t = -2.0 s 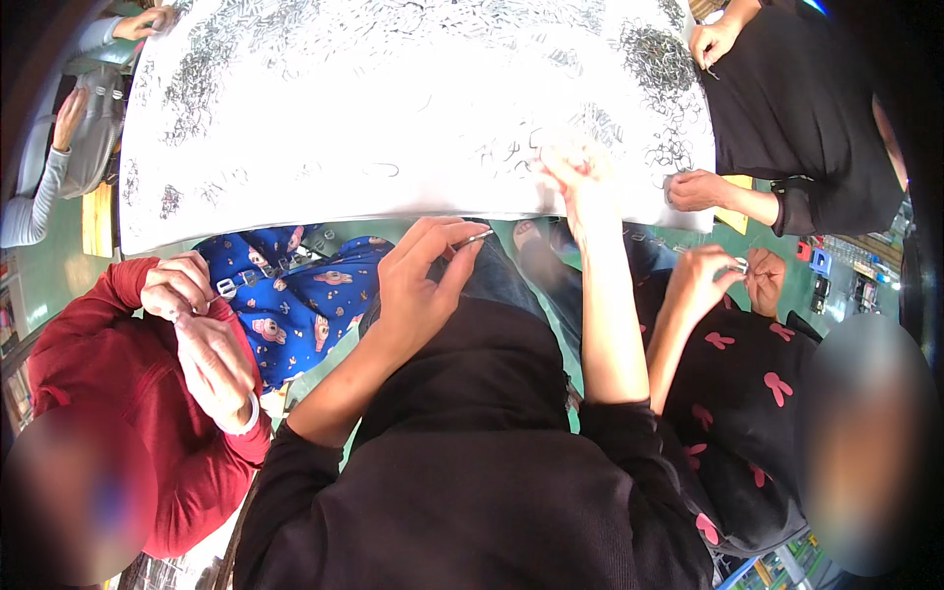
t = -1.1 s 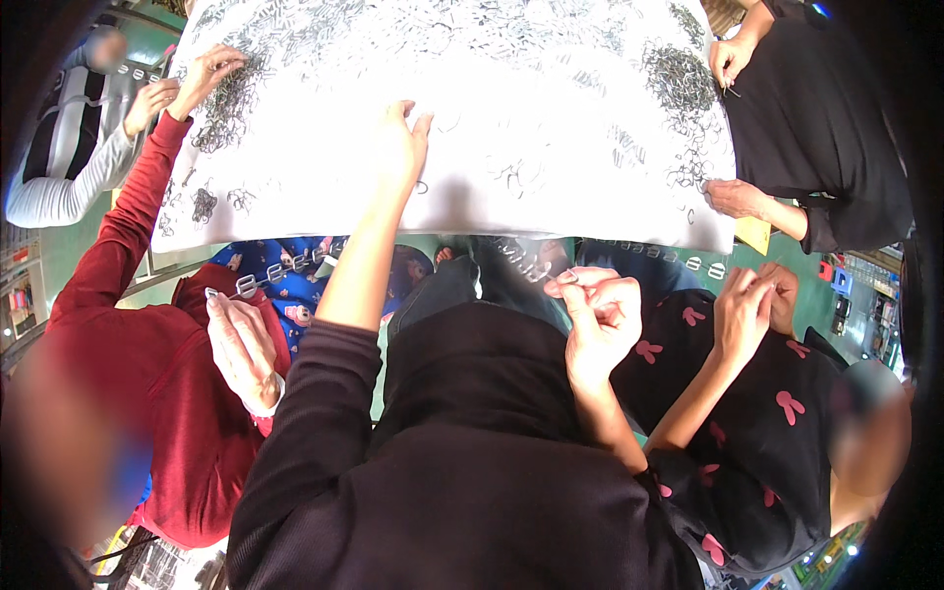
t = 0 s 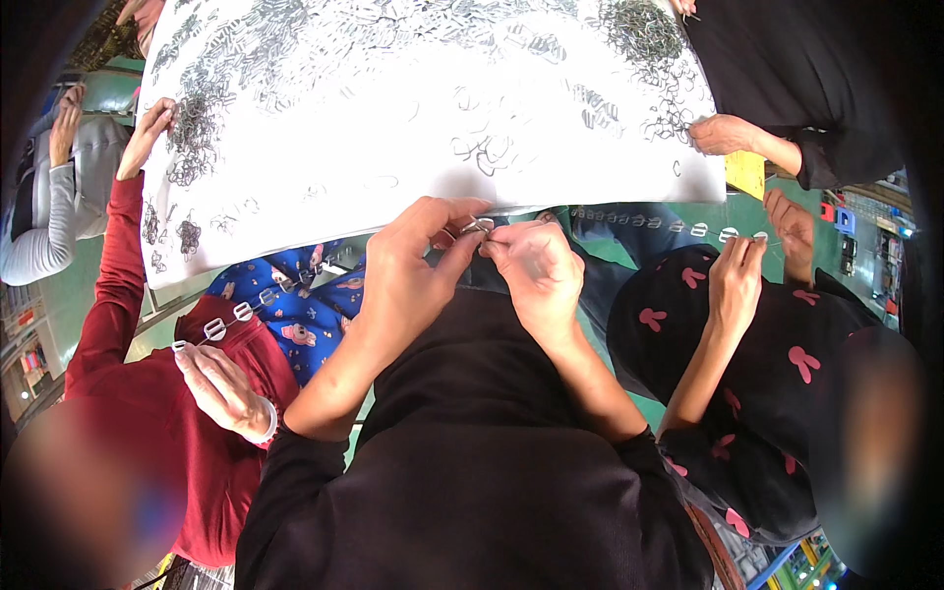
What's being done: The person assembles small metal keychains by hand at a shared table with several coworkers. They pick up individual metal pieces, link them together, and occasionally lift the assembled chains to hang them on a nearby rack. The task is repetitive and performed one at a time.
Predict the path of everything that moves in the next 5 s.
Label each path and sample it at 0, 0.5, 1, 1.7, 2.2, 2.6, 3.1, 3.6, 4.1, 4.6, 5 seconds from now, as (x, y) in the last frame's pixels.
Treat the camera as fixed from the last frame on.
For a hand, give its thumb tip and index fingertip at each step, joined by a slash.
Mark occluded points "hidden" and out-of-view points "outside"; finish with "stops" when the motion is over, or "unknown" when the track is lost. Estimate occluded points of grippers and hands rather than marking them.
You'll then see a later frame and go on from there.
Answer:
chain of metal buckles and hooks: (478, 230) (462, 227) (453, 234) (441, 237) (437, 238) (438, 244) (460, 268) (471, 266) (470, 263) (457, 243) (463, 241)
silver slotted buckle: (478, 226) (472, 249) (470, 251) (468, 264) (465, 264) (467, 264) (464, 267) (474, 265) (470, 263) (458, 242) (466, 239)
C-shaped wire hook: hidden hidden hidden hidden hidden hidden hidden hidden hidden (497, 152) (495, 245)
left hand: (469, 237)/(472, 218) (468, 255)/(469, 241) (464, 261)/(469, 246) (463, 272)/(464, 257) (461, 270)/(464, 258) (464, 270)/(466, 256) (462, 270)/(464, 257) (468, 270)/(473, 257) (464, 267)/(473, 253) (454, 250)/(455, 232) (465, 247)/(461, 233)
right hand: (494, 244)/(509, 247) (506, 134)/(506, 129) (491, 120)/(486, 113) (487, 93)/(476, 82) (448, 116)/(444, 106) (490, 106)/(491, 94) (486, 129)/(487, 127) (500, 140)/(502, 133) (476, 168)/(488, 164) (497, 152)/(502, 147) (512, 253)/(541, 235)

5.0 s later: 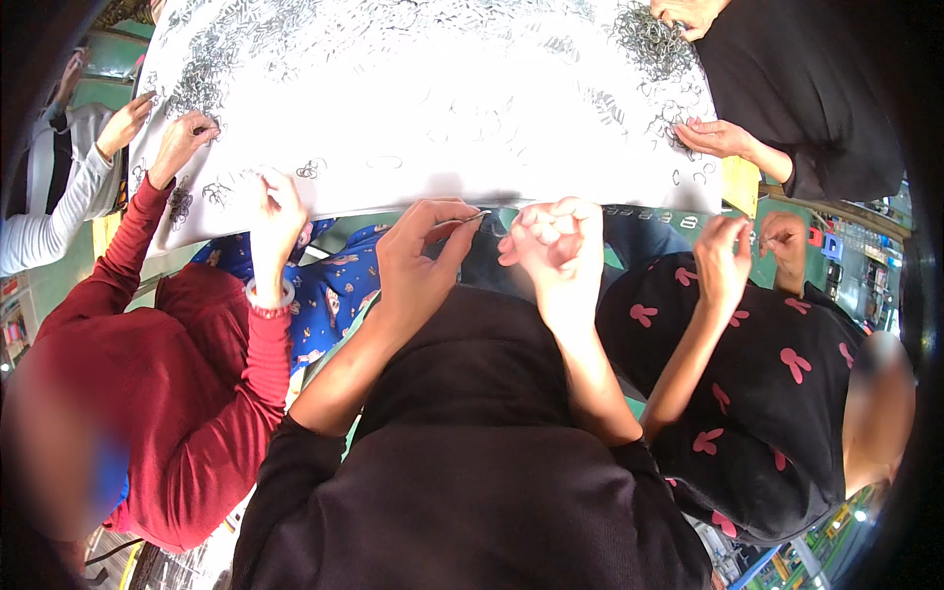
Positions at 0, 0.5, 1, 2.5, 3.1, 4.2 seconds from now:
chain of metal buckles and hooks: (469, 218) (491, 215) (490, 217) (513, 218) (507, 187) (507, 211)
silver slotted buckle: hidden hidden hidden (511, 244) (520, 222) (525, 243)
bunch of wire hooks: hidden hidden hidden (666, 69) (639, 68) (660, 80)
left hand: (470, 225)/(468, 210) (431, 151)/(430, 142) (388, 73)/(378, 65) (504, 249)/(502, 238) (513, 230)/(511, 217) (517, 253)/(518, 239)
right hand: (517, 234)/(547, 217) (519, 237)/(554, 240) (509, 239)/(534, 245) (574, 75)/(574, 68) (616, 71)/(640, 74) (657, 82)/(656, 78)

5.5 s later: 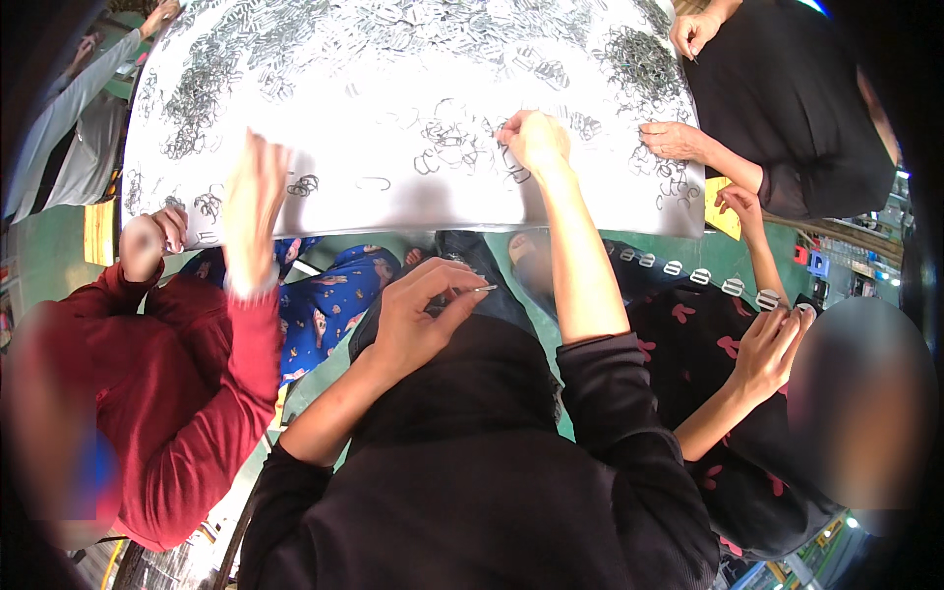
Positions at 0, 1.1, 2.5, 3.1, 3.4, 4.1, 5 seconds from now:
chain of metal buckles and hooks: (472, 283) (480, 268) (491, 236) (470, 249) (463, 248) (435, 222) (453, 270)
silver slotted buckle: (484, 289) (486, 265) (496, 248) hidden hidden hidden hidden
silver slotted buckle: hidden hidden (433, 90) (473, 245) (469, 254) (469, 245) (459, 269)
C-shaped wire hook: (501, 133) (515, 195) (507, 251) hidden hidden hidden hidden
left hand: (476, 292)/(480, 282) (480, 271)/(479, 259) (433, 98)/(434, 89) (468, 251)/(468, 237) (464, 259)/(466, 245) (468, 254)/(468, 236) (457, 275)/(458, 262)
right hand: (506, 137)/(510, 132) (533, 192)/(549, 176) (507, 265)/(534, 261) (475, 262)/(494, 256) (499, 212)/(507, 203) (466, 111)/(468, 108) (462, 136)/(442, 128)

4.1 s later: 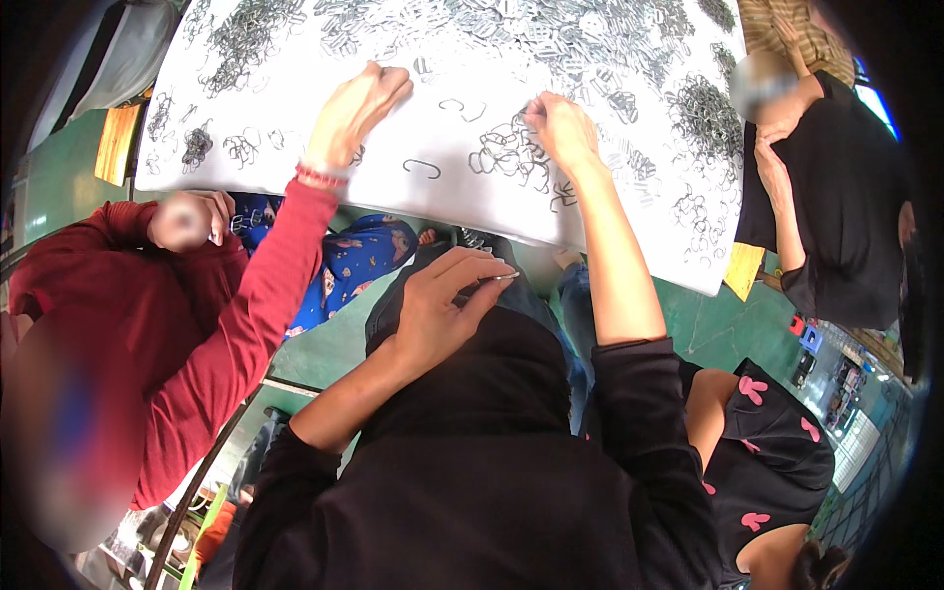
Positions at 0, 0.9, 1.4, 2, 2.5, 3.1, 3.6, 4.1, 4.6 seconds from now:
chain of metal buckles and hooks: (478, 243) (483, 295) (491, 290) (498, 277) (505, 260) (528, 258) (534, 247) (529, 245) (508, 254)
silver slotted buckle: (504, 276) (489, 295) (498, 292) (505, 276) (509, 260) (530, 256) hidden hidden hidden
silver slotted buckle: hidden hidden hidden hidden hidden hidden hidden (492, 98) (508, 216)
C-shaped wire hook: hidden hidden hidden hidden (553, 159) (549, 248) (548, 269) (533, 259) (519, 256)
left hand: (501, 283)/(507, 268) (485, 300)/(490, 290) (491, 296)/(498, 286) (499, 280)/(505, 270) (498, 267)/(506, 255) (524, 261)/(520, 252) (485, 81)/(468, 63) (494, 100)/(490, 97) (508, 222)/(513, 201)
right hand: (530, 117)/(533, 114) (519, 142)/(502, 128) (539, 150)/(523, 147) (505, 109)/(511, 103) (555, 159)/(550, 153) (552, 262)/(549, 251) (561, 277)/(560, 267) (540, 266)/(539, 259) (521, 270)/(521, 263)

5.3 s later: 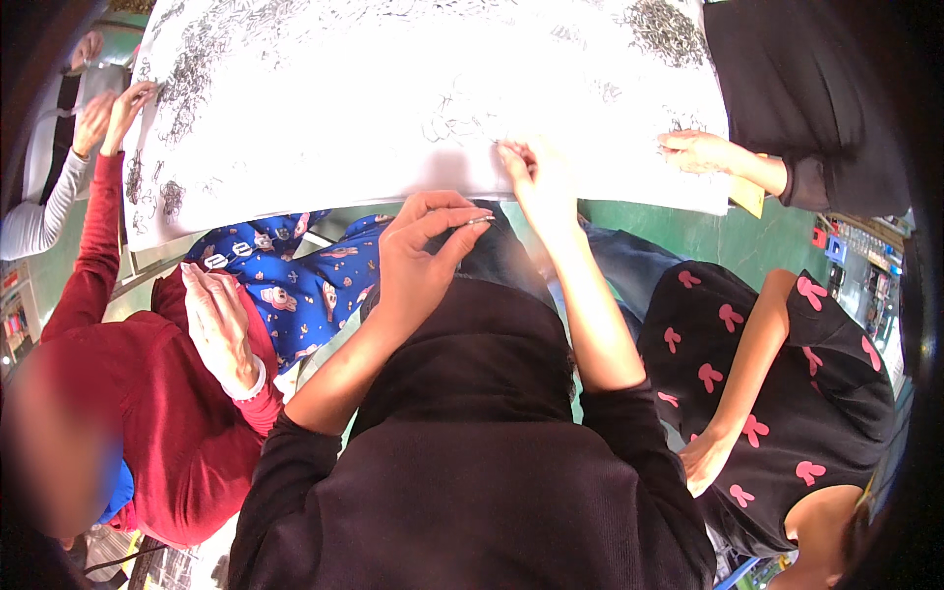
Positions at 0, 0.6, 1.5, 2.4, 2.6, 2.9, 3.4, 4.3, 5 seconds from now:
chain of metal buckles and hooks: (479, 220) (468, 230) (482, 223) (477, 236) (475, 243) (472, 240) (472, 233) (473, 208) (475, 219)
silver slotted buckle: hidden hidden hidden (445, 43) (431, 93) (426, 143) (469, 207) (462, 180) (476, 224)
C-shaped wire hook: hidden (500, 126) (508, 239) (487, 253) (484, 254) (482, 244) (481, 233) (483, 212) hidden
left hand: (479, 227)/(482, 212) (467, 236)/(473, 220) (437, 119)/(436, 109) (449, 48)/(437, 36) (431, 86)/(427, 89) (424, 149)/(425, 133) (464, 211)/(463, 202) (462, 187)/(461, 168) (472, 232)/(474, 219)
right hand: (503, 151)/(508, 146) (504, 120)/(510, 112) (513, 250)/(547, 258) (492, 259)/(520, 268) (491, 258)/(516, 267) (487, 252)/(506, 257) (487, 241)/(509, 245) (487, 221)/(507, 226) (516, 125)/(513, 111)

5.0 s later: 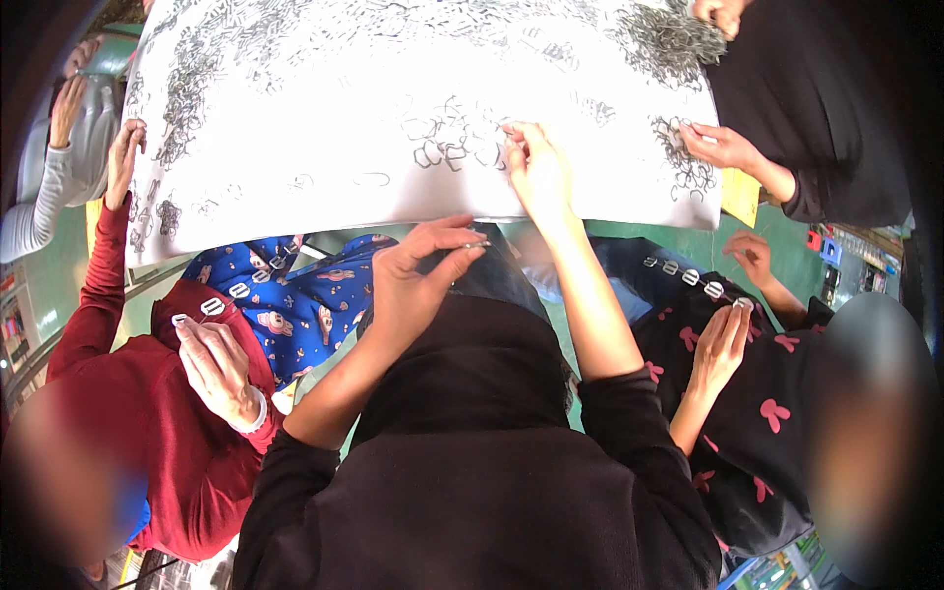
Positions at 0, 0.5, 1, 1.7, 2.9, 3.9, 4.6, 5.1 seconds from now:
chain of metal buckles and hooks: (475, 240) (461, 230) (463, 228) (488, 274) (495, 264) (517, 249) (496, 257) (483, 246)
silver slotted buckle: (476, 245) (486, 257) (491, 257) (495, 277) (498, 263) (524, 268) hidden hidden
silver slotted buckle: hidden hidden hidden hidden hidden (464, 60) (464, 165) (485, 232)
C-shaped wire hook: hidden hidden hidden (522, 109) (519, 262) (535, 275) (509, 260) (489, 241)
left hand: (472, 253)/(475, 240) (484, 264)/(486, 252) (488, 265)/(489, 252) (490, 282)/(497, 270) (487, 269)/(486, 256) (476, 72)/(460, 58) (460, 174)/(458, 160) (480, 238)/(471, 230)
right hand: (512, 147)/(509, 133) (517, 111)/(509, 102) (490, 112)/(499, 112) (528, 112)/(522, 104) (529, 272)/(526, 265) (539, 286)/(545, 281) (512, 271)/(516, 264) (486, 252)/(491, 247)

